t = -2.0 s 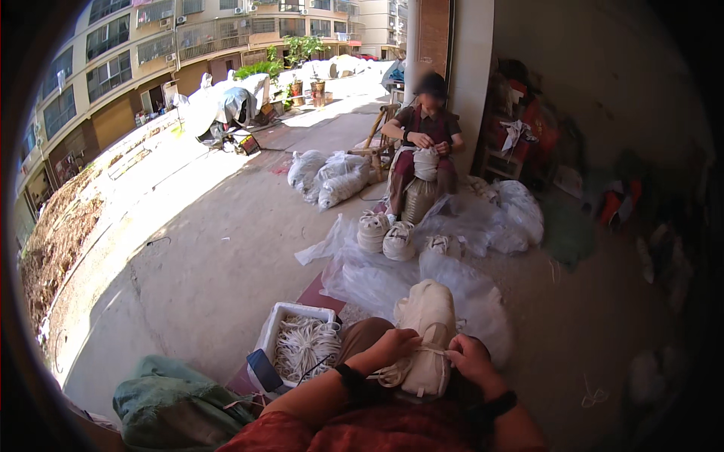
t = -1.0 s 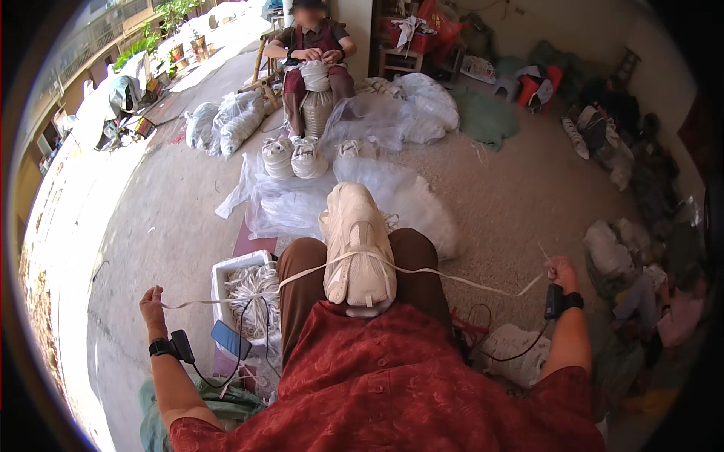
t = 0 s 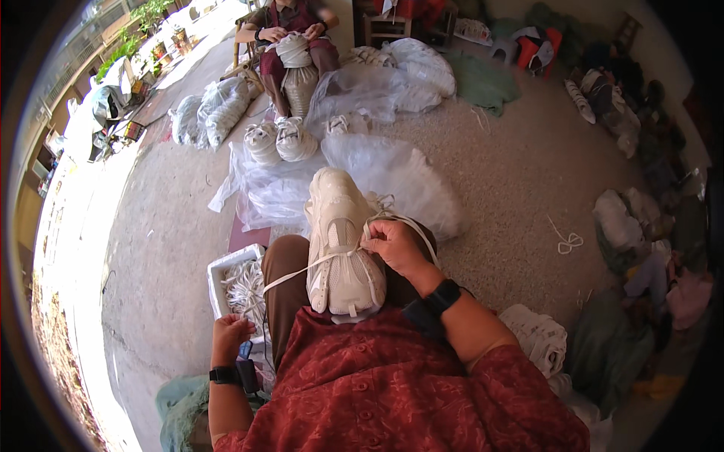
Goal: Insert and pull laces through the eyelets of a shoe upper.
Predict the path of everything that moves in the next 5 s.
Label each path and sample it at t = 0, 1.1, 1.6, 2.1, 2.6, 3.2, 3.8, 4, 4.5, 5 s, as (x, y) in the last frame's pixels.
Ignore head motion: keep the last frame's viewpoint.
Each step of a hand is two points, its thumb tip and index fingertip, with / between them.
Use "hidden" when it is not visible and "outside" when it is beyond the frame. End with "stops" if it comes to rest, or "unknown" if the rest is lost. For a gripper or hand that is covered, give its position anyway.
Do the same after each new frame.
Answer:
cream shoe upper: (344, 249) (346, 241) (338, 234) (345, 212) (345, 209) (348, 217) (342, 222) (343, 220) (341, 246) (349, 245)
flat cream shoelace: (343, 253) (352, 250) (348, 247) (305, 264) (307, 262) (323, 257) (332, 262) (328, 262) (322, 248) (339, 247)
left hand: (245, 318)/(244, 321) (354, 267)/(352, 263) (354, 258)/(345, 258) (371, 255)/(368, 251) (372, 249)/(375, 244) (394, 269)/(395, 258) (324, 270)/(324, 272) (345, 258)/(342, 265) (315, 251)/(314, 249) (337, 251)/(331, 245)
right hand: (362, 243)/(369, 244) (366, 261)/(368, 257) (357, 250)/(357, 250) (372, 243)/(376, 241) (376, 238)/(371, 229) (383, 235)/(386, 231) (351, 258)/(345, 247) (353, 260)/(344, 247) (346, 270)/(337, 260) (353, 268)/(345, 248)

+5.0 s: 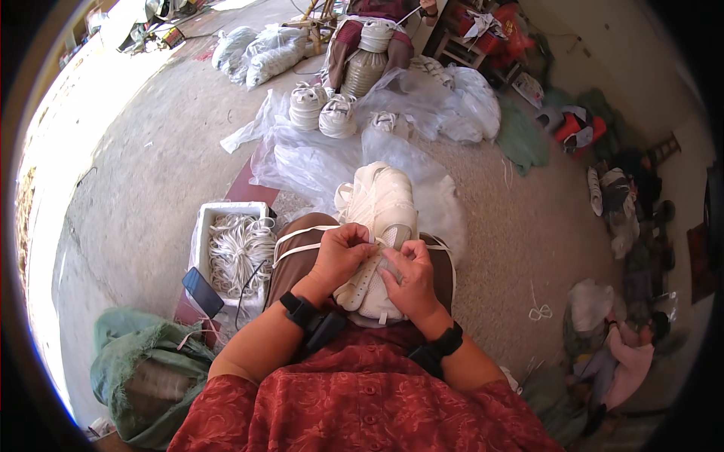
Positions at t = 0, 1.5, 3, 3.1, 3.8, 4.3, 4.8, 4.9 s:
cream shoe upper: (381, 246) (383, 246) (420, 264) (420, 264) (420, 264) (388, 244) (394, 255) (384, 257)
flat cream shoelace: (379, 246) (374, 246) (424, 292) (427, 288) (411, 268) (607, 321) (569, 207) hidden
left hand: (374, 249)/(371, 242) (362, 255)/(365, 251) (430, 336)/(434, 332) (429, 317)/(431, 314) (408, 266)/(412, 264) (390, 315)/(407, 304) (395, 307)/(391, 294) (392, 345)/(379, 338)
right hand: (384, 271)/(387, 250) (380, 261)/(384, 252) (440, 277)/(434, 266) (438, 273)/(431, 263) (417, 273)/(405, 279) (706, 235)/(696, 249) unknown

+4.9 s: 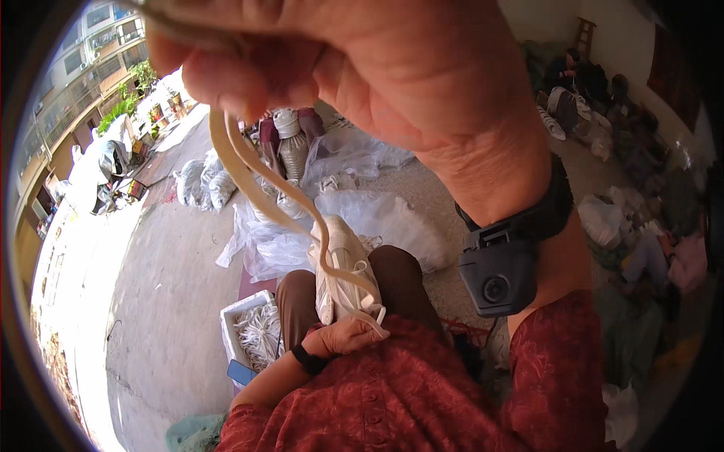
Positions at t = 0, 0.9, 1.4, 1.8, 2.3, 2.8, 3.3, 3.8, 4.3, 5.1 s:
flat cream shoelace: (300, 215) (358, 354) (365, 354) (360, 352) (360, 353) (358, 352) (347, 353) (361, 338) (361, 326) (359, 291)
left hand: (379, 335)/(371, 336) (385, 342)/(373, 342) (380, 332)/(381, 333) (372, 328)/(377, 331) (374, 328)/(378, 331) (375, 330)/(379, 332) (392, 335)/(366, 350) (392, 356)/(377, 351) (397, 355)/(387, 346) (200, 374)/(212, 380)
right hand: (163, 108)/(187, 120) (344, 277)/(346, 276) (336, 261)/(337, 262) (342, 252)/(340, 251) (348, 265)/(350, 264) (362, 273)/(366, 269) (341, 259)/(357, 259) (363, 294)/(360, 287) (346, 288)/(343, 281) (480, 260)/(484, 279)

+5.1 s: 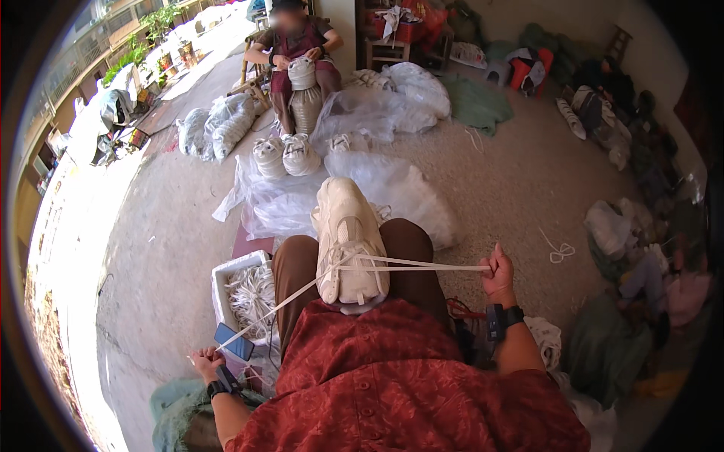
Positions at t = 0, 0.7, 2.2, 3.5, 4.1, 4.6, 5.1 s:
flat cream shoelace: (360, 267) (348, 256) (355, 254) (350, 253) (349, 254) (344, 257) (360, 248)
left hand: (188, 345)/(200, 352) (296, 290)/(296, 271) (173, 369)/(171, 373) (303, 273)/(306, 276) (312, 282)/(310, 286) (272, 247)/(272, 255) (365, 265)/(362, 260)
right hand: (493, 246)/(494, 267) (393, 268)/(387, 248) (587, 278)/(587, 278) (370, 245)/(375, 245) (366, 245)/(372, 249) (372, 265)/(372, 256) (372, 254)/(373, 252)

